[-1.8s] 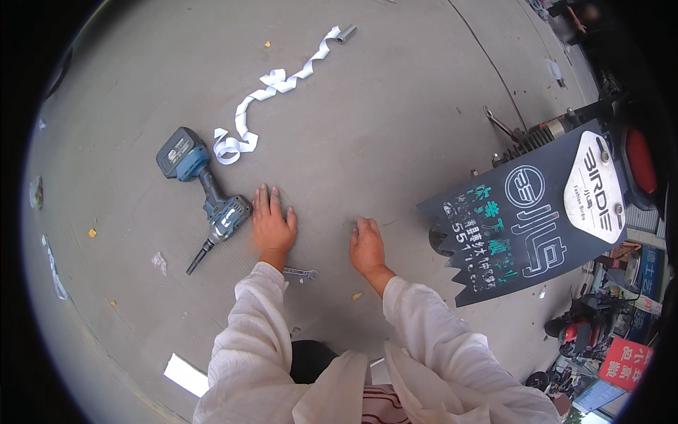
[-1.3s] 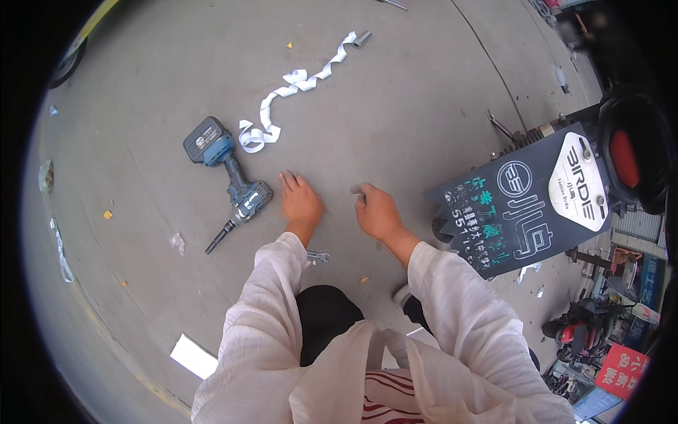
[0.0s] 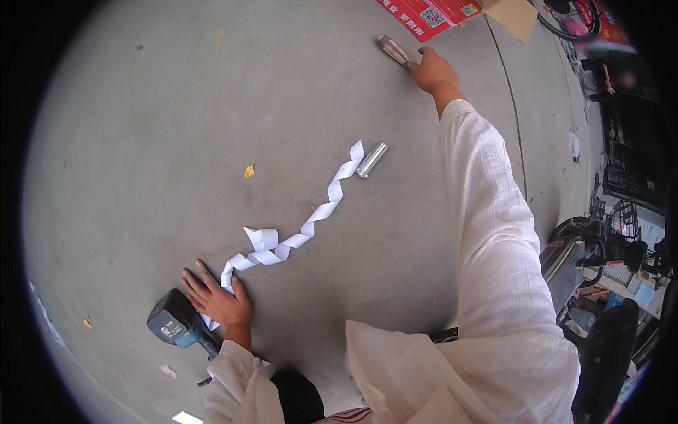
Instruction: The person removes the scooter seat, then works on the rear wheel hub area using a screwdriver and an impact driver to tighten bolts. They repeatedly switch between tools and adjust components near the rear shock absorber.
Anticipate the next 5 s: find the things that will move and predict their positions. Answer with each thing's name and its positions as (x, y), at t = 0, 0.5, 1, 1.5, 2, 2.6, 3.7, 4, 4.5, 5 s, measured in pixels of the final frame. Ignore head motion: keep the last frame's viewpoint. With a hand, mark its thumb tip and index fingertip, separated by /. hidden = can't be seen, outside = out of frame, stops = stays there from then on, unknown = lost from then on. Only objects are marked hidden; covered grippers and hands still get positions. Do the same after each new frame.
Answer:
wooden-handled screwdriver: (400, 55) (345, 117) outside outside outside (470, 417) (462, 406) (464, 407) (466, 400) (462, 399)
small metal bolt: hidden hidden hidden hidden hidden (445, 381) (458, 383) (452, 377) (458, 370) (461, 371)
left hand: (230, 276)/(196, 262) (228, 269)/(195, 260) (221, 276)/(194, 268) (370, 416)/(373, 409) (390, 417)/(380, 407) (439, 389)/(441, 385) (461, 385)/(460, 379) (456, 380)/(451, 375) (453, 378)/(453, 367) (453, 382)/(453, 370)
right hand: (407, 67)/(422, 51) (336, 131)/(351, 117) (296, 404)/(305, 395) outside outside (444, 423)/(453, 411) (448, 404)/(444, 398) (449, 404)/(449, 395) (453, 398)/(453, 388) (453, 396)/(447, 388)

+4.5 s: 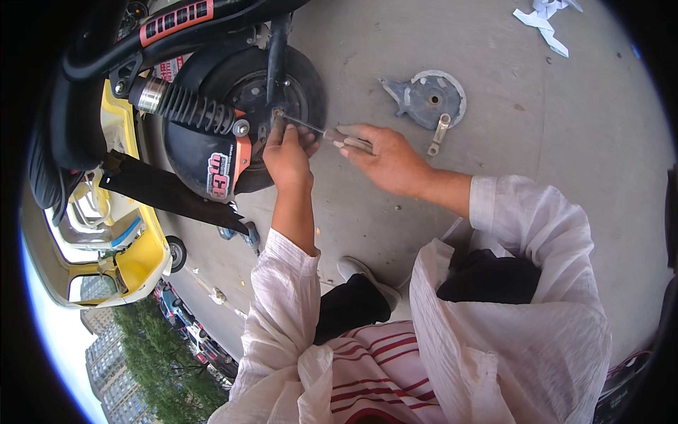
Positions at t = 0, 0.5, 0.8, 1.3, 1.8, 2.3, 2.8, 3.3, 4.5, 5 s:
wooden-handled screwdriver: (335, 136) (326, 142) (322, 136) (325, 143) (319, 139) (313, 156) (321, 129) (332, 112) (340, 111) (322, 118)
left hand: (291, 127)/(285, 118) (289, 133)/(284, 121) (265, 191)/(272, 184) (226, 176)/(236, 152) (217, 181)/(227, 153) (218, 181)/(229, 152) (214, 180)/(223, 150) (219, 179)/(228, 154) (233, 179)/(238, 158) (232, 176)/(238, 157)
right hand: (345, 151)/(343, 134) (333, 149)/(334, 143) (331, 148)/(337, 139) (333, 164)/(335, 139) (330, 161)/(328, 135) (319, 172)/(320, 159) (341, 148)/(332, 128) (351, 125)/(371, 114) (352, 115)/(371, 105) (329, 118)/(349, 103)

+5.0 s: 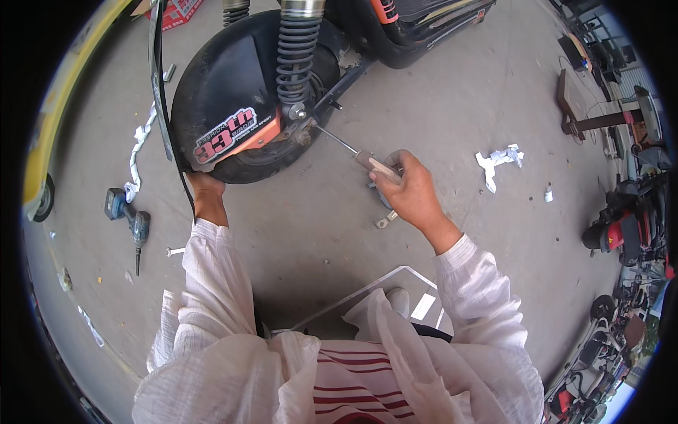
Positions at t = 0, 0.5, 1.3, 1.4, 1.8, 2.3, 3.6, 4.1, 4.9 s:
wooden-handled screwdriver: (363, 158) (362, 154) (359, 158) (358, 160) (367, 159) (381, 161) (355, 156) (435, 217) (450, 233)
blue cordless impact driver: (130, 215) (130, 215) (130, 215) (130, 215) (130, 215) (128, 221) (158, 250) (326, 274) (460, 232)
left hand: (184, 148)/(200, 132) (185, 148)/(201, 131) (185, 148)/(203, 131) (185, 148)/(203, 131) (201, 161)/(216, 155) (150, 246)/(136, 242) (146, 256)/(154, 238) (292, 279)/(280, 245) (415, 183)/(409, 148)
right hand: (380, 163)/(387, 161) (375, 171)/(391, 159) (370, 171)/(376, 166) (374, 162)/(373, 176) (373, 161)/(382, 169) (379, 147)/(377, 176) (363, 163)/(367, 176) (433, 225)/(448, 217) (415, 246)/(415, 208)

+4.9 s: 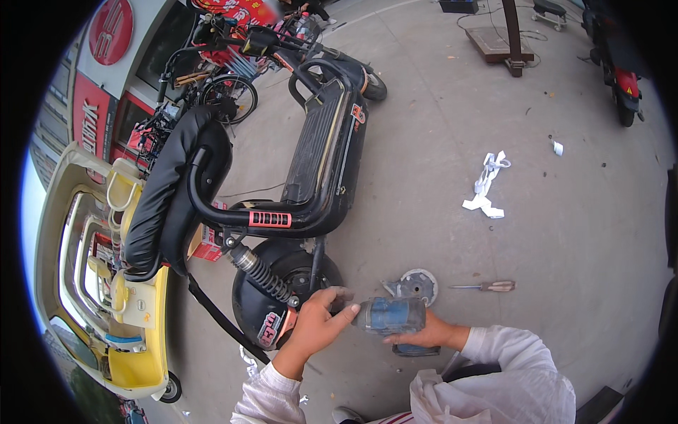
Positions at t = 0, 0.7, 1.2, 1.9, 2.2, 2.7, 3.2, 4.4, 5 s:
blue cordless impact driver: (396, 320) (411, 321) (382, 332) (360, 320) (356, 319) (358, 316) (358, 313) (413, 336) (413, 342)
left hand: (354, 308)/(344, 289) (348, 292)/(361, 289) (347, 301)/(358, 304) (330, 298)/(339, 300) (330, 300)/(340, 301) (331, 298)/(341, 298) (331, 300)/(344, 295) (317, 304)/(325, 301) (365, 343)/(365, 326)
right hand: (388, 341)/(382, 316) (404, 336)/(405, 321) (398, 343)/(398, 333) (379, 337)/(379, 322) (378, 339)/(377, 325) (375, 336)/(374, 325) (379, 334)/(376, 322) (411, 345)/(409, 324) (410, 354)/(408, 334)

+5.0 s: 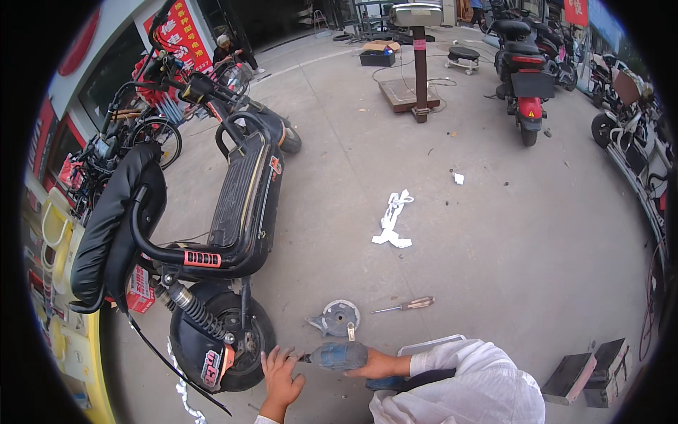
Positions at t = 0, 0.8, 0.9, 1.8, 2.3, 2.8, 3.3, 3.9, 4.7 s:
blue cordless impact driver: (343, 357) (342, 376) (346, 376) (340, 371) (338, 370) (340, 370) (337, 371) (344, 370) (343, 368)
left hand: (300, 371)/(296, 355) (314, 386)/(307, 386) (315, 386)/(308, 386) (314, 383)/(308, 379) (316, 381)/(309, 380) (316, 381)/(310, 380) (317, 384)/(313, 381) (319, 381)/(314, 378) (318, 380)/(313, 376)
right hand: (345, 375)/(339, 359) (352, 391)/(339, 377) (356, 389)/(344, 374) (350, 384)/(340, 371) stops

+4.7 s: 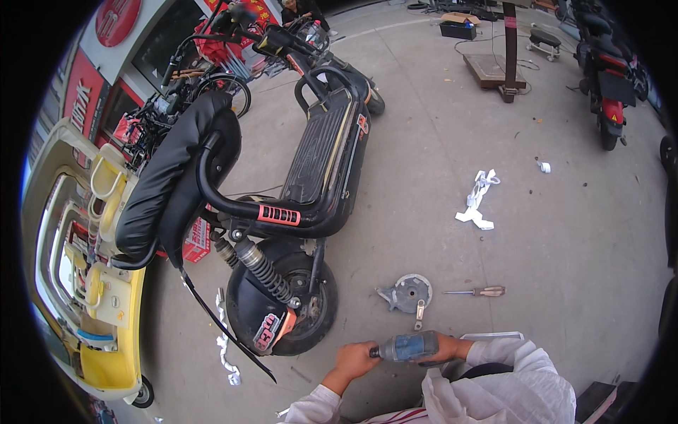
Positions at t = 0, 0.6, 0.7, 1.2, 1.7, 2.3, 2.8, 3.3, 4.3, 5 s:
left hand: (381, 357)/(376, 351) (370, 352)/(370, 332) (354, 327)/(350, 295) (185, 228)/(156, 208) (83, 303)/(88, 249) (370, 355)/(365, 327) (385, 355)/(385, 321) (195, 288)/(206, 247) (392, 346)/(401, 314) (384, 369)/(378, 352)

